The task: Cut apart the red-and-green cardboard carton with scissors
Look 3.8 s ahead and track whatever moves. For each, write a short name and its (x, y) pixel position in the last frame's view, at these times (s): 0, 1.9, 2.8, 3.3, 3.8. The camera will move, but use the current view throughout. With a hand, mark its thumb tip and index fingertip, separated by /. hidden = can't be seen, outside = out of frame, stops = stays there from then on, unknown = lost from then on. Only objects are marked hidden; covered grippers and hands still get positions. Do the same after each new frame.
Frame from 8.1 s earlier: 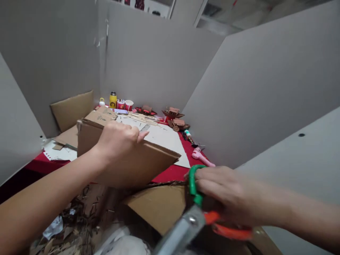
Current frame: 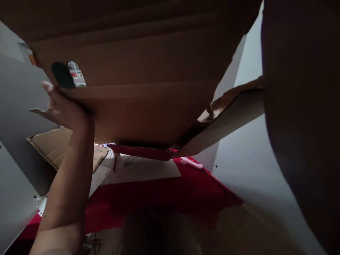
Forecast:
scissors with red and green handles: hidden outside outside (139, 147) (137, 155)
flattened red-and-green cardboard carton: (143, 78) hidden hidden (123, 182) (132, 185)

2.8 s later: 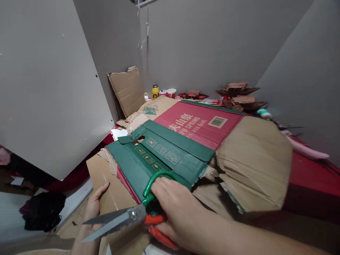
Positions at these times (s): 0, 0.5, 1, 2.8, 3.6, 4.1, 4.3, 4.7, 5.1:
scissors with red and green handles: (142, 214) (205, 112) (195, 122) stops
flattened red-and-green cardboard carton: hidden (171, 145) (180, 151) (167, 146) (168, 145) (168, 139) stops
right hand: (156, 216)/(156, 204) (203, 119)/(220, 121) (154, 133)/(153, 128) (101, 153)/(111, 152) (117, 145)/(123, 147) (160, 207)/(142, 172) (168, 230)/(147, 184) (171, 228)/(147, 186) (164, 225)/(145, 186)

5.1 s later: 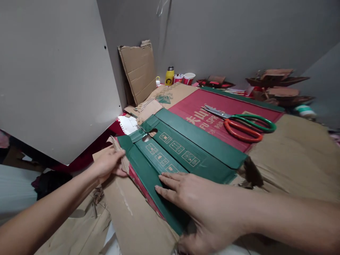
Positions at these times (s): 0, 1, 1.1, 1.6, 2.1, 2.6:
flattened red-and-green cardboard carton: (192, 140) (191, 141) (191, 141) (190, 139) (187, 135) (186, 136)
left hand: (128, 152)/(127, 154) (120, 178)/(97, 163) (122, 178)/(99, 160) (113, 172)/(91, 159) (128, 188)/(139, 176) (141, 181)/(147, 180)
right hand: (176, 242)/(154, 188) (146, 177)/(145, 172) (146, 175)/(146, 171) (144, 176)/(152, 170) (140, 174)/(145, 174) (145, 170)/(155, 176)

